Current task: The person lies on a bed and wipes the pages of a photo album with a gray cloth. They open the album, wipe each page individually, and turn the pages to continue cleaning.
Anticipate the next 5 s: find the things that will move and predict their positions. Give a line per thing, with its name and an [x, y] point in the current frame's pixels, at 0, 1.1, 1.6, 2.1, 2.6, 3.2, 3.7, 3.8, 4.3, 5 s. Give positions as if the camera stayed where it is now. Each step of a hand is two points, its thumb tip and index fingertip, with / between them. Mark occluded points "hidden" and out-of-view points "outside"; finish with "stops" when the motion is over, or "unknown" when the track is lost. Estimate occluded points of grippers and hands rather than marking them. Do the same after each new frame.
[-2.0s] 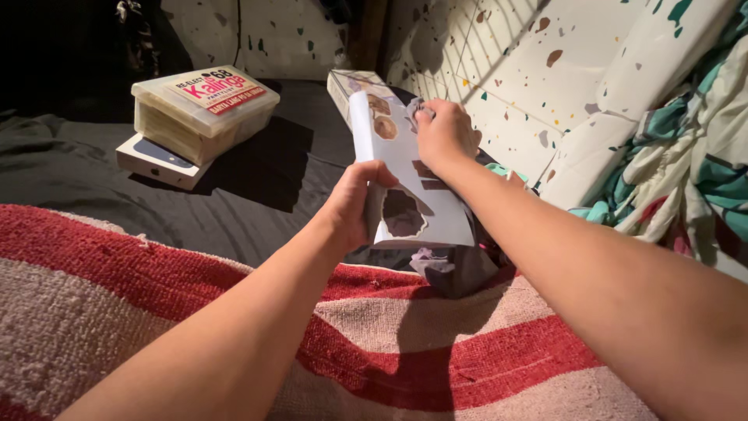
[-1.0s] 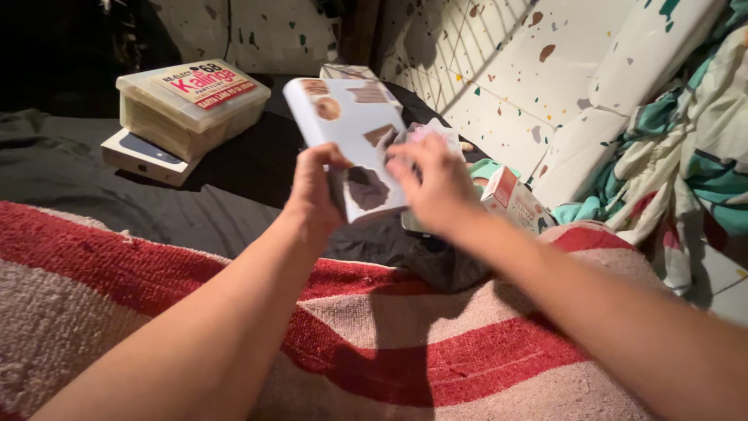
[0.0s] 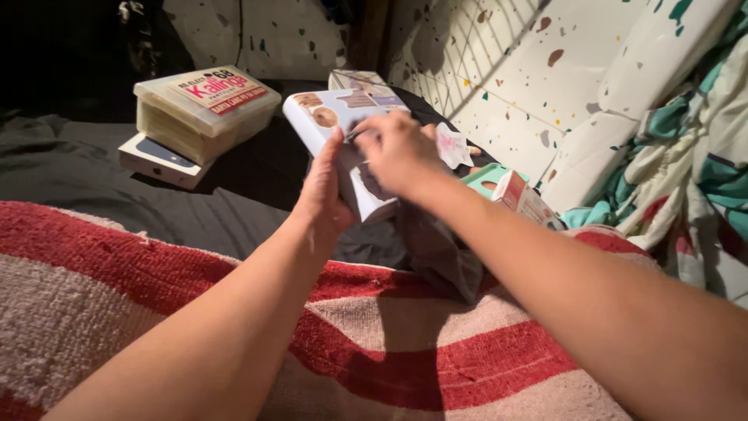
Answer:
light blue photo album: [351, 146] [327, 136] [338, 148] [331, 150] [331, 150] [349, 164] [354, 155] [361, 162] [371, 154] [377, 168]
gray cloth: [435, 240] [413, 256] [434, 246] [432, 247] [426, 252] [425, 253] [414, 271] [424, 263] [422, 270] [428, 275]
left hand: [335, 131]/[363, 134] [311, 123]/[348, 131] [333, 142]/[355, 140] [338, 141]/[352, 140] [344, 148]/[353, 146] [352, 146]/[372, 151] [339, 135]/[370, 144] [354, 144]/[386, 154] [333, 139]/[378, 148] [354, 149]/[390, 158]
right hand: [358, 138]/[360, 133] [332, 171]/[329, 163] [393, 137]/[396, 134] [380, 143]/[391, 138] [370, 157]/[380, 149] [364, 162]/[369, 155] [369, 188]/[372, 182] [365, 167]/[370, 162] [355, 183]/[360, 177] [375, 184]/[378, 179]

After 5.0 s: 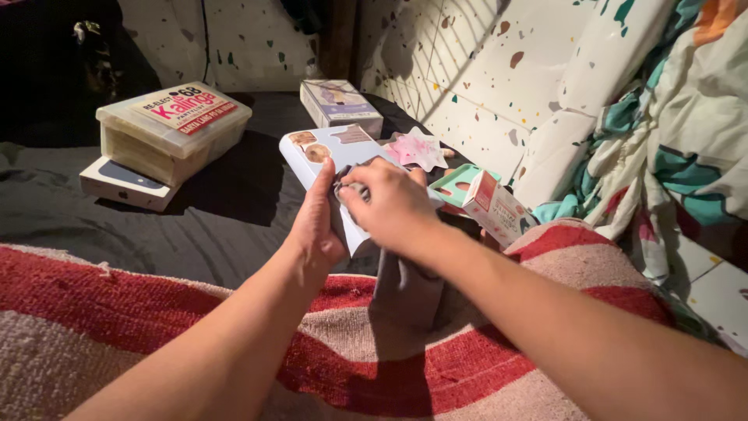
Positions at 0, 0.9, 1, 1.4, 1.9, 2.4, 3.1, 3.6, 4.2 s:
light blue photo album: [348, 175] [344, 180] [335, 173] [349, 174] [359, 170] [392, 140] [352, 150] [367, 171] [354, 204]
gray cloth: [407, 278] [425, 273] [416, 286] [434, 274] [423, 295] [452, 205] [426, 249] [430, 250] [434, 261]
left hand: [323, 159]/[362, 164] [339, 180]/[367, 170] [334, 179]/[363, 166] [337, 180]/[371, 165] [329, 157]/[369, 165] [321, 143]/[344, 153] [329, 161]/[343, 152] [345, 171]/[352, 160] [327, 192]/[335, 193]
right hand: [346, 192]/[350, 186] [385, 170]/[391, 165] [365, 192]/[368, 188] [423, 176]/[424, 171] [363, 274]/[341, 200] [467, 97]/[460, 114] [378, 167]/[347, 158] [409, 167]/[387, 152] [374, 209]/[387, 202]

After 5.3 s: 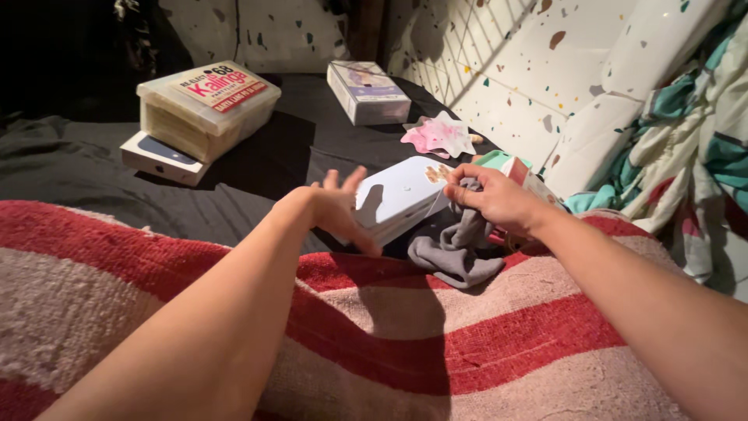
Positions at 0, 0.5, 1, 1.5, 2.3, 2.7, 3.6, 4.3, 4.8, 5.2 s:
light blue photo album: [400, 199] [369, 193] [372, 196] [371, 198] [370, 210] [372, 202] [396, 222] [390, 235] [394, 247] [396, 249]
gray cloth: [458, 243] [464, 249] [469, 225] [427, 199] [448, 232] [438, 212] [449, 204] [432, 226] [460, 238] [462, 245]
left hand: [369, 254]/[353, 170] [304, 145]/[310, 162] [302, 172]/[312, 185] [307, 183]/[325, 192] [312, 189]/[335, 199] [322, 179]/[350, 187] [343, 188]/[363, 177] [303, 179]/[333, 191] [315, 187]/[349, 200] [318, 190]/[354, 202]
right hand: [447, 190]/[449, 194] [445, 237]/[446, 229] [438, 145]/[434, 133] [331, 210]/[320, 188] [374, 204]/[379, 197] [363, 223]/[337, 208] [365, 206]/[324, 172] [345, 232]/[310, 207] [395, 205]/[368, 194] [394, 210]/[365, 188]

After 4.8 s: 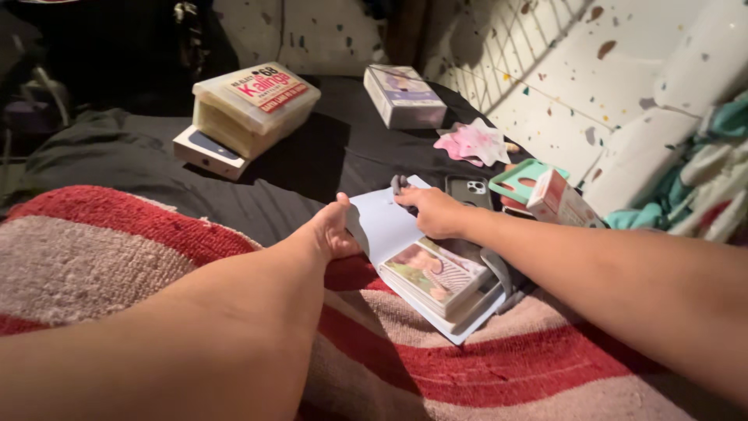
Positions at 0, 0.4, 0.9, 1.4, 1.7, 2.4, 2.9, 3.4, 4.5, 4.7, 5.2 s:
gray cloth: [489, 251] [491, 258] [505, 265] [503, 260] [506, 265] [489, 234] [476, 232] [505, 262] [505, 255] [506, 252] [491, 239]
left hand: [348, 191]/[379, 206] [351, 194]/[385, 208] [350, 194]/[379, 208] [360, 196]/[383, 207] [373, 208]/[386, 212] [335, 187]/[389, 204] stops
right hand: [425, 214]/[399, 201] [424, 218]/[396, 195] [438, 221]/[409, 188] [449, 214]/[427, 192] [417, 211]/[384, 189] [404, 234]/[366, 208] [390, 225]/[358, 206] [429, 205]/[407, 190] [434, 200]/[412, 189] [432, 203]/[405, 191] [410, 257]/[384, 212]

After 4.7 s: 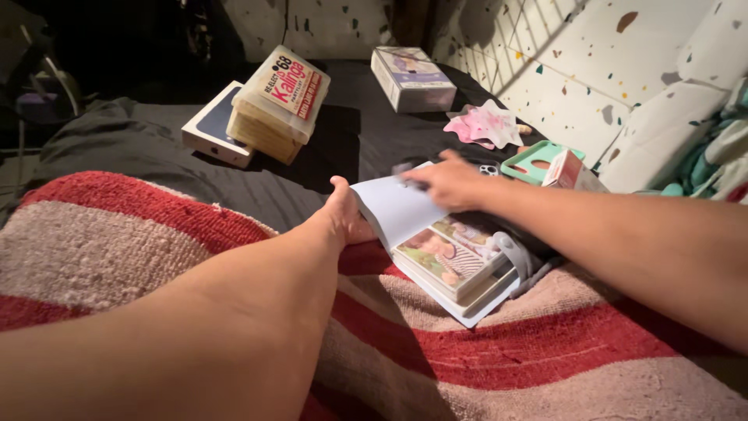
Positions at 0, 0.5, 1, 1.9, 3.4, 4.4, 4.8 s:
light blue photo album: [435, 240] [435, 237] [426, 234] [423, 210] [403, 228] [405, 232] [410, 231]
gray cloth: [512, 240] [497, 226] [487, 219] [496, 278] [502, 244] [499, 268] [496, 273]
left hand: [337, 173]/[392, 190] [336, 174]/[393, 193] [332, 175]/[388, 196] [379, 137]/[402, 150] [339, 172]/[336, 152] [345, 236]/[357, 170] [347, 240]/[354, 174]
right hand: [437, 190]/[409, 178] [414, 244]/[387, 199] [410, 239]/[378, 216] [410, 177]/[392, 135] [410, 255]/[394, 250] [450, 229]/[449, 215] [415, 261]/[404, 248]

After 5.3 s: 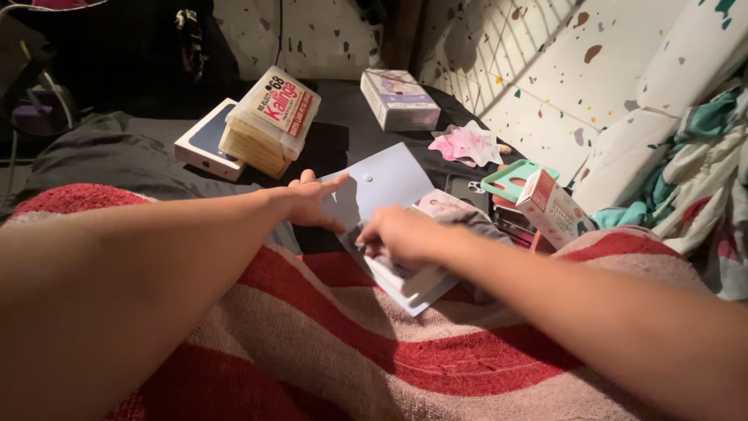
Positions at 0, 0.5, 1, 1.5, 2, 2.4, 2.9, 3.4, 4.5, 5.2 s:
light blue photo album: [397, 225] [399, 227] [400, 230] [404, 227] [401, 231] [400, 229] [405, 225] [408, 228] [410, 221] [416, 218]
gray cloth: [473, 240] [466, 259] [486, 255] [495, 261] [474, 270] [485, 262] [493, 257] [496, 255] [505, 242] [509, 231]
left hand: [342, 235]/[348, 173] [344, 236]/[350, 172] [343, 237]/[349, 173] [343, 237]/[350, 173] [343, 238]/[350, 174] [354, 243]/[333, 187] [356, 246]/[340, 183] [356, 246]/[346, 180] [372, 263]/[402, 201] [395, 262]/[407, 231]
right hand: [384, 235]/[367, 233] [386, 239]/[376, 231] [413, 206]/[405, 198] [448, 204]/[442, 196] [393, 236]/[387, 227] [413, 219]/[406, 210] [433, 214]/[425, 201] [455, 214]/[447, 202] [475, 183]/[482, 196] [486, 156]/[483, 163]

